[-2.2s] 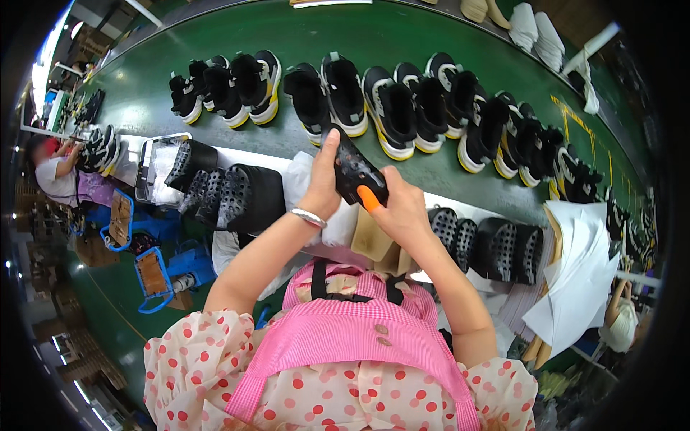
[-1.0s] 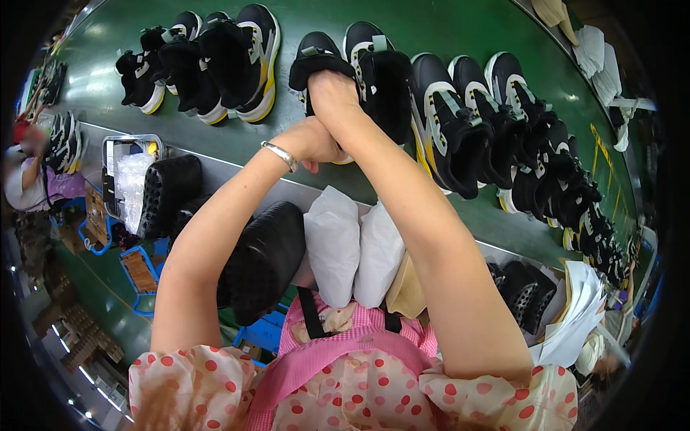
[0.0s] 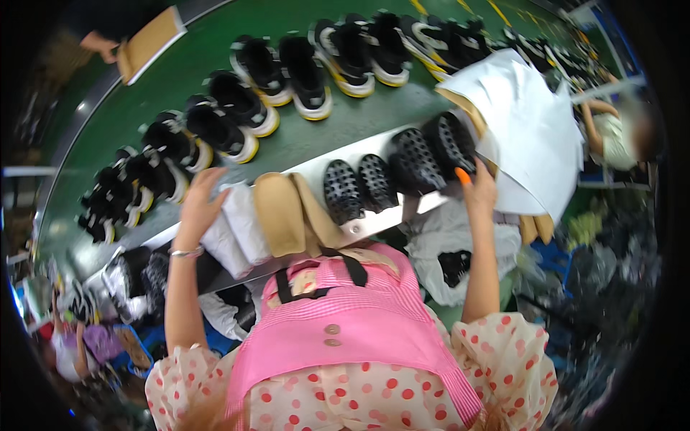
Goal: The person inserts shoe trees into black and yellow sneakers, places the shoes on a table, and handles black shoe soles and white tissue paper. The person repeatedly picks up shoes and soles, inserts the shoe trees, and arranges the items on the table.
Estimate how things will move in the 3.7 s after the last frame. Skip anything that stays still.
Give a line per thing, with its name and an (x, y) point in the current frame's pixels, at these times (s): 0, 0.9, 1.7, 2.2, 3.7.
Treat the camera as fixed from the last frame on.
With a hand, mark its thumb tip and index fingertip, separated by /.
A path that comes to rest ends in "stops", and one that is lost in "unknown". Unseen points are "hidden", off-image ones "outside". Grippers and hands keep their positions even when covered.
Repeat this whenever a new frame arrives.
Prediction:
black perforated shoe tree: (454, 142) (186, 161) hidden hidden hidden
black and yellow sneaker: (178, 142) (178, 142) (170, 139) (170, 146) (147, 160)
black and yellow sneaker: (221, 129) (221, 129) (221, 129) (221, 129) (185, 134)
left hand: (225, 191)/(224, 169) (184, 170)/(196, 166) (207, 160)/(202, 170) (197, 168)/(187, 165) (223, 171)/(210, 155)
right hand: (462, 173)/(477, 160) (212, 171)/(220, 157) (179, 142)/(182, 141) (193, 168)/(184, 158) (238, 145)/(243, 131)

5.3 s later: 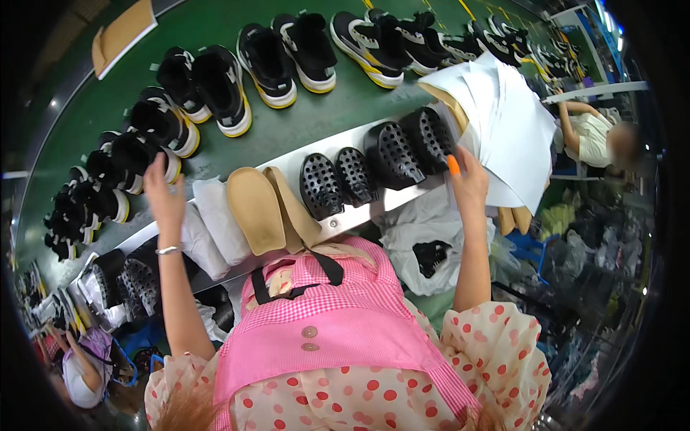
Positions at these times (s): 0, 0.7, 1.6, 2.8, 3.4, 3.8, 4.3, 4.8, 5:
black perforated shoe tree: (432, 138) (353, 164) (137, 139) hidden hidden hidden hidden hidden hidden
black perforated shoe tree: hidden hidden hidden hidden hidden (420, 147) (433, 147) (284, 160) (258, 135)
black and yellow sneaker: (165, 122) (165, 122) (146, 121) (143, 131) stops
black and yellow sneaker: (185, 84) (185, 84) (185, 84) (185, 84) (203, 106) (204, 108) (194, 112) stops
black and yellow sneaker: (223, 89) (223, 89) (223, 89) (198, 90) (232, 78) (218, 81) stops
left hand: (177, 177)/(161, 152) (280, 186)/(261, 149) (187, 148)/(174, 135) (180, 113)/(168, 101) (231, 128)/(222, 118) (223, 139)/(205, 110) (282, 174)/(265, 142) (240, 133)/(259, 128) (223, 137)/(232, 137)
right hand: (448, 162)/(460, 149) (393, 193)/(405, 162) (182, 117)/(195, 110) (212, 117)/(224, 101) (277, 97)/(274, 78) (436, 157)/(443, 141) (439, 183)/(458, 164) (311, 182)/(320, 159) (280, 151)/(293, 134)

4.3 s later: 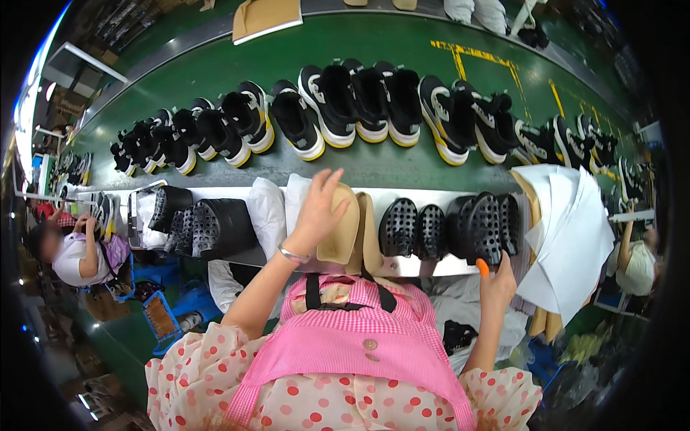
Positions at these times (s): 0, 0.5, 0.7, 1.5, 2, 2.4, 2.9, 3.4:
black perforated shoe tree: (485, 228) (352, 190) (339, 162) hidden hidden hidden hidden hidden
black and yellow sneaker: (296, 119) (296, 119) (296, 119) (290, 108) (282, 109) (289, 116) stops
left hand: (346, 201)/(343, 169) (324, 154)/(341, 156) (310, 151)/(318, 154) (315, 149)/(312, 150) (305, 151)/(300, 149) (296, 147)/(291, 119) (429, 238)/(443, 214) (418, 231)/(425, 206)
right hand: (478, 263)/(502, 251) (365, 217)/(380, 202) (351, 181)/(366, 172) (295, 116)/(297, 119) (289, 133)/(290, 126) (481, 213)/(486, 199) (497, 260)/(511, 250) (522, 257)/(535, 248)

